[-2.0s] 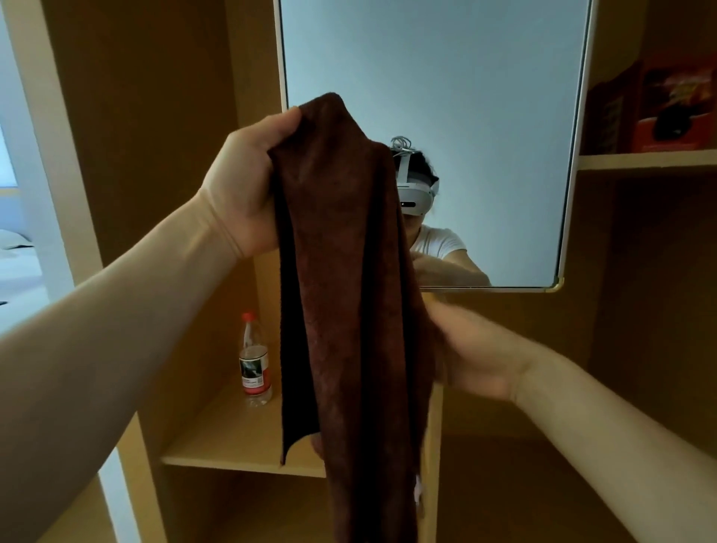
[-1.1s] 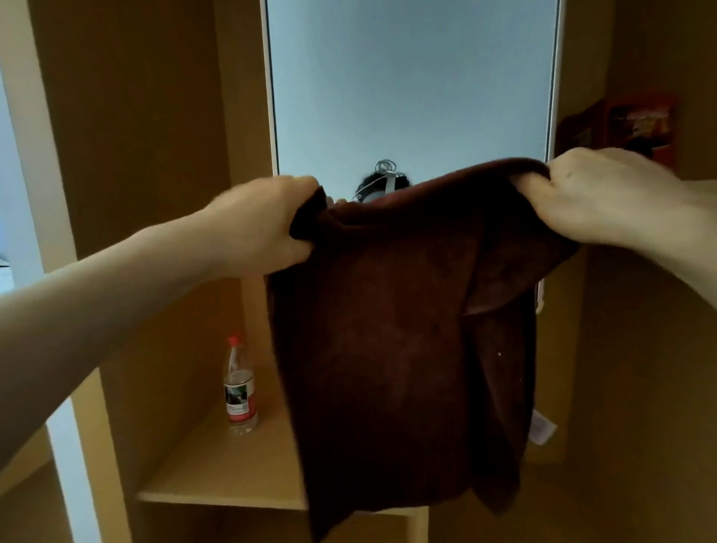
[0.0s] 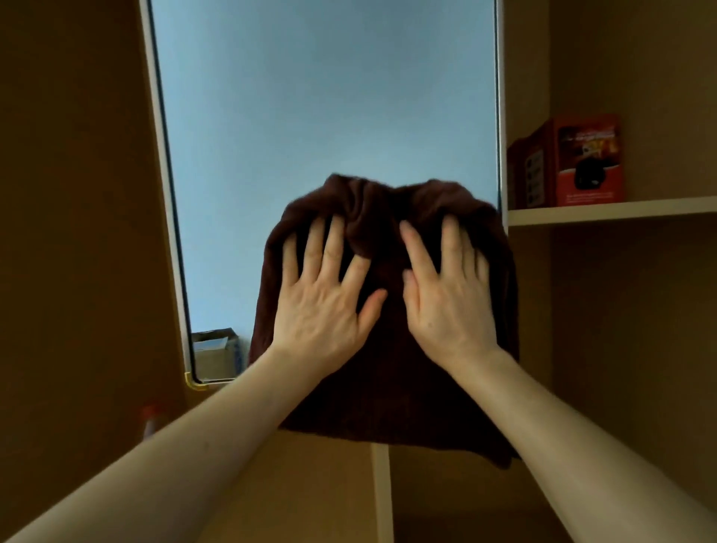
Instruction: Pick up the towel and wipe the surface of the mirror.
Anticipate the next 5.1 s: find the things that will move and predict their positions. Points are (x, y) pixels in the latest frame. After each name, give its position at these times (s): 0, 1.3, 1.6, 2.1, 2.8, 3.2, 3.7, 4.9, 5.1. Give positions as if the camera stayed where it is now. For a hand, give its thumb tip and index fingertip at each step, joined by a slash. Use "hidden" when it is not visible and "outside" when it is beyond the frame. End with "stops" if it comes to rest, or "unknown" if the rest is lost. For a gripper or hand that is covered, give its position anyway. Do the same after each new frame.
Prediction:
dark brown towel: (389, 319) (419, 384) (410, 427) (379, 258) (341, 238) (336, 351) (306, 230) (397, 247) (395, 340)
left hand: (379, 287)/(363, 228) (412, 365)/(402, 304) (390, 425)/(382, 362) (364, 252)/(345, 189) (305, 239)/(287, 184) (292, 361)/(274, 302) (248, 222)/(223, 181) (375, 243)/(358, 189) (370, 321)/(361, 261)
right hand: (407, 270)/(410, 221) (448, 339)/(452, 296) (435, 374)/(434, 341) (381, 204)/(402, 158) (335, 184)/(349, 137) (318, 305)/(319, 260) (287, 181)/(288, 132) (416, 192)/(428, 146) (414, 292)/(426, 253)

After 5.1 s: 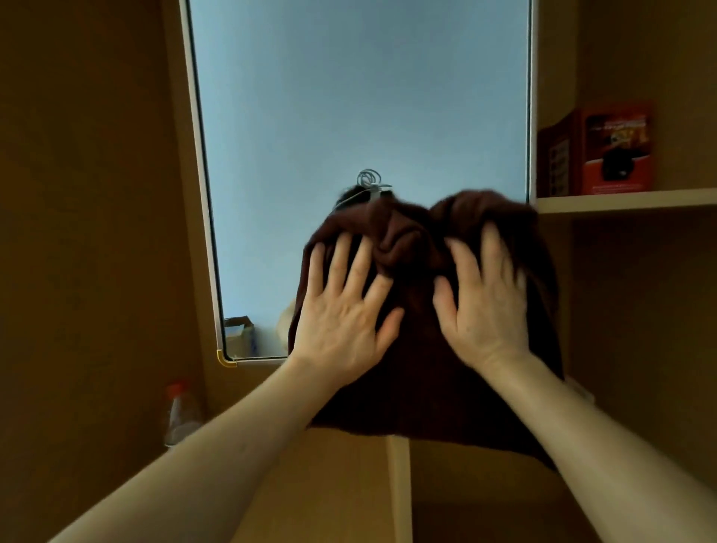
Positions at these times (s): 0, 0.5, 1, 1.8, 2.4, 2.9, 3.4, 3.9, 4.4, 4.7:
dark brown towel: (420, 325) (422, 176) (419, 310) (416, 35) (392, 52) (429, 19) outside outside outside outside
left hand: (395, 305)/(388, 246) (392, 167)/(372, 113) (394, 282)/(387, 224) (383, 19)/outside (363, 46)/(358, 23) (391, 22)/(385, 9) outside outside outside outside
right hand: (440, 278)/(452, 240) (441, 114)/(456, 64) (442, 255)/(454, 218) outside (429, 0)/outside outside outside outside outside outside

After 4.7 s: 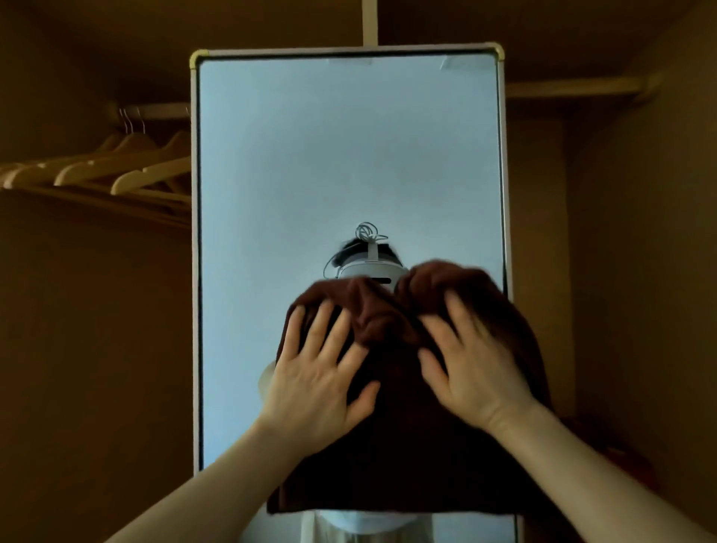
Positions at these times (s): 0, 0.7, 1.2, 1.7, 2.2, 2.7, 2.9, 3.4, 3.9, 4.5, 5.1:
dark brown towel: (406, 392) (400, 307) (408, 176) (396, 255) (401, 187) (382, 232) (374, 171) (372, 317) (410, 198) (423, 468) (375, 246)
left hand: (372, 380)/(363, 325) (386, 272)/(362, 234) (402, 129)/(381, 78) (395, 210)/(379, 150) (397, 138)/(380, 82) (370, 202)/(350, 143) (360, 135)/(336, 83) (356, 293)/(338, 232) (409, 169)/(381, 122) (413, 458)/(406, 395) (352, 225)/(338, 168)
right hand: (421, 347)/(419, 310) (411, 249)/(423, 206) (420, 110)/(434, 62) (410, 193)/(426, 150) (413, 121)/(435, 76) (388, 174)/(401, 129) (376, 112)/(391, 60) (374, 270)/(375, 223) (421, 148)/(441, 101) (444, 434)/(451, 397) (370, 179)/(400, 135)

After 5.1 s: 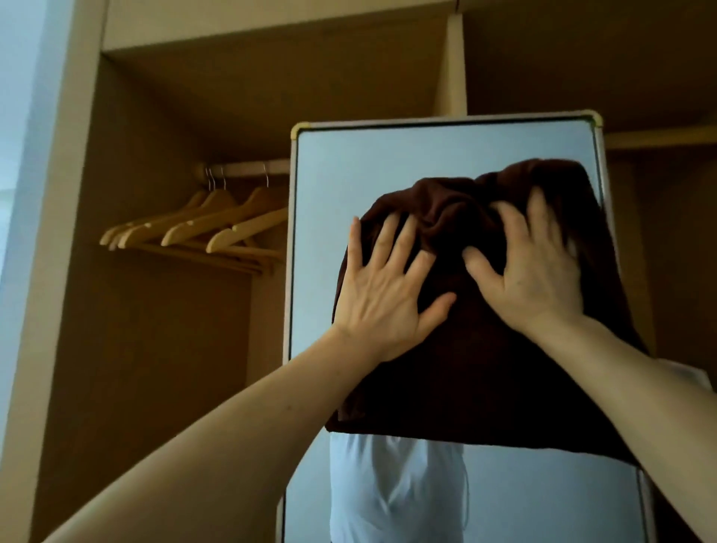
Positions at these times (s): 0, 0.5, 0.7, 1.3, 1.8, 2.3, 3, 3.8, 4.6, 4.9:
dark brown towel: (470, 313) (441, 255) (445, 255) (440, 253) (391, 260) (360, 334) (365, 349) (396, 359) (386, 449) outside
left hand: (447, 292)/(430, 233) (387, 252)/(382, 222) (339, 278)/(340, 249) (340, 296)/(303, 239) (333, 302)/(308, 275) (318, 347)/(331, 335) (319, 344)/(335, 328) (320, 347)/(320, 331) (288, 275)/(313, 300) (295, 286)/(307, 315)
right hand: (468, 246)/(494, 201) (442, 178)/(457, 137) (447, 173)/(453, 137) (431, 165)/(427, 142) (322, 183)/(361, 134) (328, 281)/(312, 261) (329, 297)/(313, 264) (363, 305)/(358, 265) (327, 397)/(341, 333) outside

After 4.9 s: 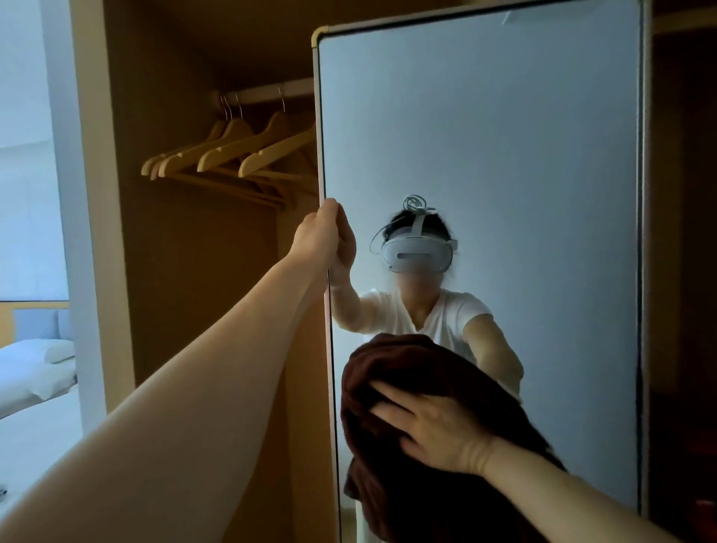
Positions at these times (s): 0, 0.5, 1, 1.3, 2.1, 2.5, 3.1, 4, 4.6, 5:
dark brown towel: (437, 448) (504, 243) (555, 297) (524, 250) (582, 245) (440, 254) (385, 132) (431, 137) (468, 138) (522, 138)
left hand: (327, 198)/(341, 224) (330, 208)/(339, 222) (331, 206)/(338, 221) (332, 209)/(339, 221) (332, 209)/(340, 223) (338, 209)/(340, 226) (334, 208)/(338, 227) (336, 213)/(341, 230) (338, 214)/(343, 229) (385, 83)/(361, 48)
right hand: (410, 477)/(374, 425) (466, 180)/(463, 131) (529, 236)/(522, 193) (463, 181)/(486, 131) (540, 170)/(565, 136) (383, 193)/(375, 148) (327, 40)/(326, 16) (376, 34)/(371, 9) (432, 38)/outside (475, 36)/outside

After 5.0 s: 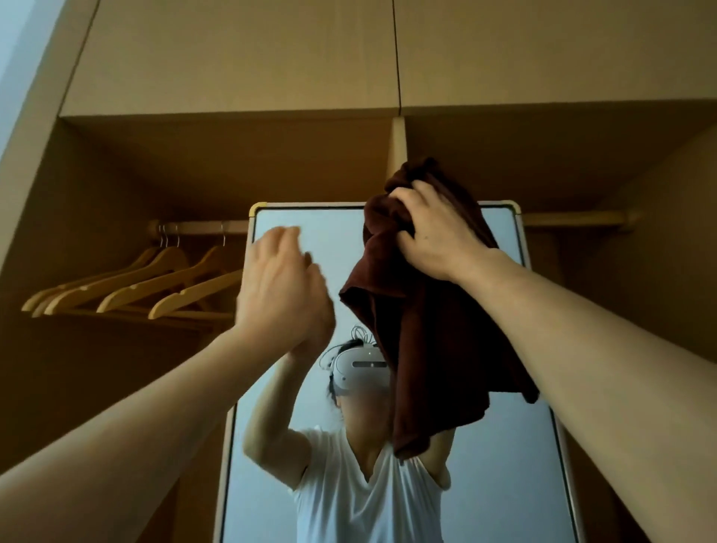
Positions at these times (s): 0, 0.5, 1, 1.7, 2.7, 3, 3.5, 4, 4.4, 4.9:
dark brown towel: (437, 308) (474, 303) (480, 304) (498, 379) outside (527, 471) outside (496, 465) outside outside
left hand: (311, 256)/(292, 224) (429, 224)/(416, 187) (478, 206)/(470, 167) (515, 287)/(528, 243) (543, 450)/(552, 389) (523, 372)/(537, 318) (526, 440)/(539, 384) (537, 367)/(562, 326) (556, 508)/(581, 445) outside
right hand: (392, 225)/(389, 189) (433, 205)/(425, 189) (467, 218)/(473, 181) (522, 275)/(517, 265) (553, 438)/(539, 409) (537, 361)/(522, 350) (544, 426)/(531, 396) (530, 356)/(523, 333) (553, 478)/(543, 440) outside

